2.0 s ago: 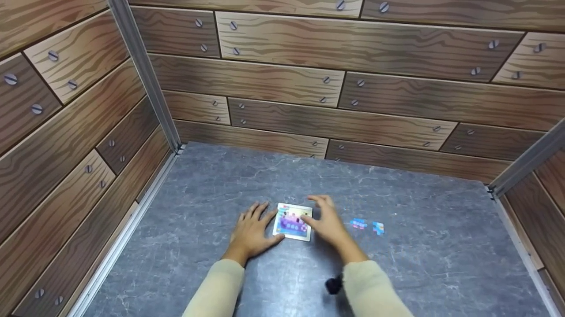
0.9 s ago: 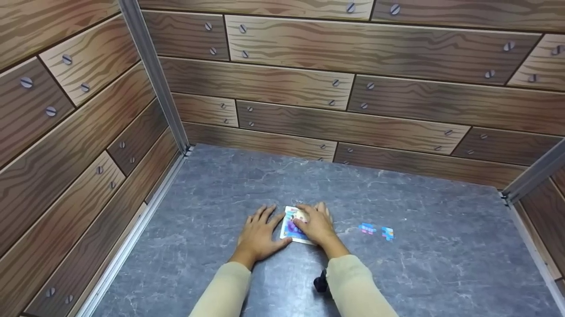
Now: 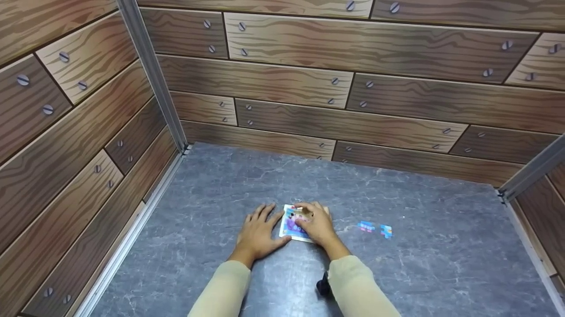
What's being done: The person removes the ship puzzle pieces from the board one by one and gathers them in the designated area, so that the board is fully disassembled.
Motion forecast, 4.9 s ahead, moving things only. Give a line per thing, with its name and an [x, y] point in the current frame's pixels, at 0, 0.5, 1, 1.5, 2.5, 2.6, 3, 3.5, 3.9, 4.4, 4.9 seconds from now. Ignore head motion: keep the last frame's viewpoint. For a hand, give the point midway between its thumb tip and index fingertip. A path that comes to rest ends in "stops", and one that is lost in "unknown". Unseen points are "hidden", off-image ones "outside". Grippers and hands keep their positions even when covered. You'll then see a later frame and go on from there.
cyan, red and white puzzle piece: [291, 211] [291, 211] [292, 211] [291, 211] [290, 210] [291, 210] [294, 211] [297, 210] [315, 217] [340, 221] [345, 221]
right hand: [303, 215] [302, 215] [301, 215] [300, 214] [302, 211] [302, 212] [305, 213] [309, 213] [325, 218] [348, 222] [355, 223]

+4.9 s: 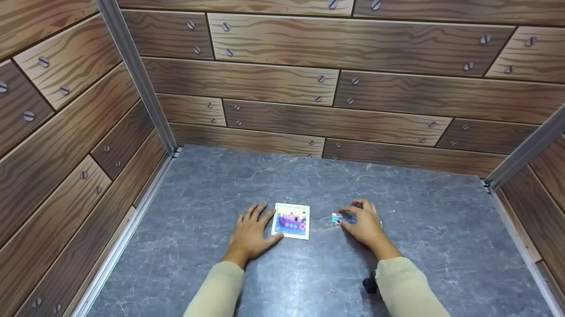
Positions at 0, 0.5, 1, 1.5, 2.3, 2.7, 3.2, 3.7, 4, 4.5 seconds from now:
right hand: [346, 219] [344, 217] [311, 224] [309, 226] [309, 224] [310, 225] [309, 224] stops

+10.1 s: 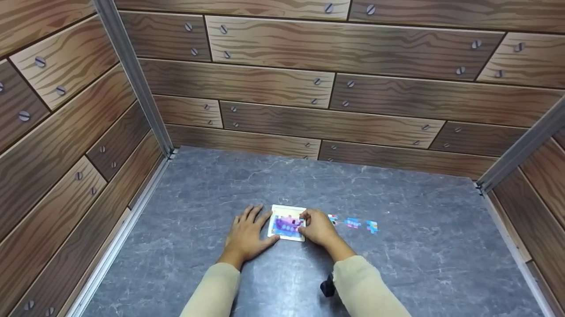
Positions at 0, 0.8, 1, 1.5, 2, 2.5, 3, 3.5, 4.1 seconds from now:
purple puzzle piece with black spot: [298, 224] [301, 222] [302, 222] [335, 229] [369, 245] stops
right hand: [307, 227] [307, 224] [308, 224] [343, 234] [375, 249] [376, 248] [378, 247] [359, 233] [307, 230]

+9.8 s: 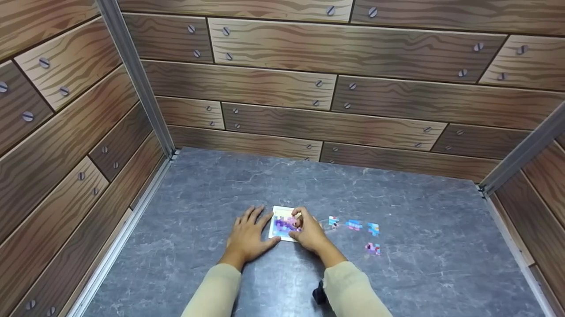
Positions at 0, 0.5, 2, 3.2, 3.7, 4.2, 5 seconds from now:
pink puzzle piece: [290, 221] [292, 221] [292, 223] [292, 223] [292, 222] [306, 227] [356, 242]
right hand: [299, 228] [302, 227] [301, 227] [298, 228] [300, 225] [317, 228] [363, 243]

